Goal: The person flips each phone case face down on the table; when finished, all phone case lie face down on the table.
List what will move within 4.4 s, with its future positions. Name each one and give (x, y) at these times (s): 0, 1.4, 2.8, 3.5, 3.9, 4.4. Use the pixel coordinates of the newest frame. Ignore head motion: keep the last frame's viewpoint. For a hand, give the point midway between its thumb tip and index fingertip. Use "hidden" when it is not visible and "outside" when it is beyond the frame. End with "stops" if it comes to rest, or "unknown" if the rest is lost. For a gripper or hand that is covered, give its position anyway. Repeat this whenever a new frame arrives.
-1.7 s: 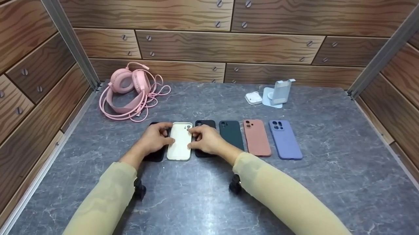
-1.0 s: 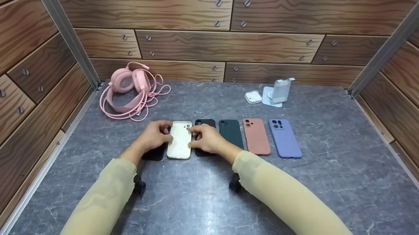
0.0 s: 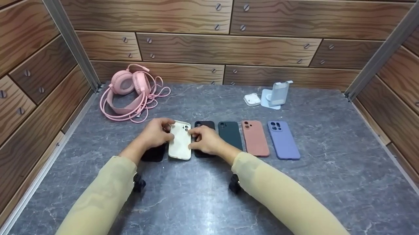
white phone case: (181, 140) (183, 138) (190, 137) (192, 137) (191, 137) (189, 132)
left hand: (180, 132) (186, 128) (198, 134) (200, 135) (201, 135) (195, 133)
right hand: (195, 143) (194, 136) (198, 127) (198, 128) (199, 129) (200, 125)

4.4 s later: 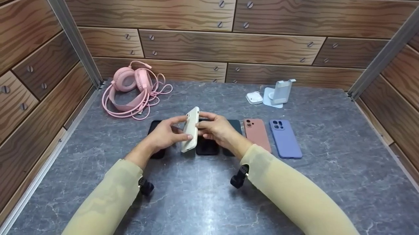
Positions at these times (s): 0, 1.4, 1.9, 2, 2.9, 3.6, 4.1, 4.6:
white phone case: (191, 130) (184, 129) (182, 131) (182, 131) (183, 135) stops
left hand: (197, 130) (185, 126) (184, 128) (184, 128) (183, 131) (183, 131) (183, 131) (171, 125)
right hand: (202, 123) (200, 125) (199, 126) (199, 127) (199, 131) (199, 132) (199, 131) (198, 128)

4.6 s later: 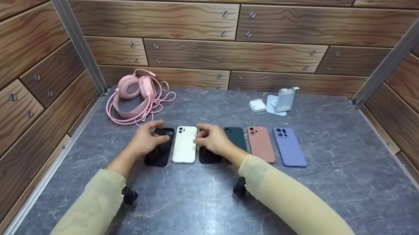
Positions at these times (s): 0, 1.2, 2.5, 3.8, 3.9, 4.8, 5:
left hand: (174, 133) (162, 140) (161, 142) (165, 136) (166, 136) (168, 138) (170, 139)
right hand: (201, 135) (177, 144) (175, 149) (174, 147) (174, 145) (177, 133) (178, 131)

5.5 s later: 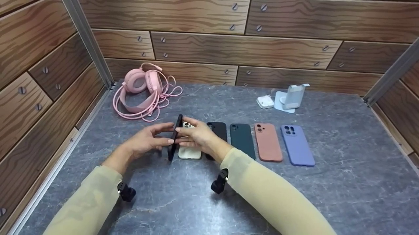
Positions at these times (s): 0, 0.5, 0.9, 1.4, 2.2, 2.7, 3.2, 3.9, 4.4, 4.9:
left hand: (182, 136) (184, 137) (184, 137) (187, 137) (182, 134) (176, 132) (172, 131) (172, 132) stops
right hand: (187, 126) (188, 127) (189, 127) (192, 127) (193, 125) (191, 129) (189, 131) (188, 132) stops

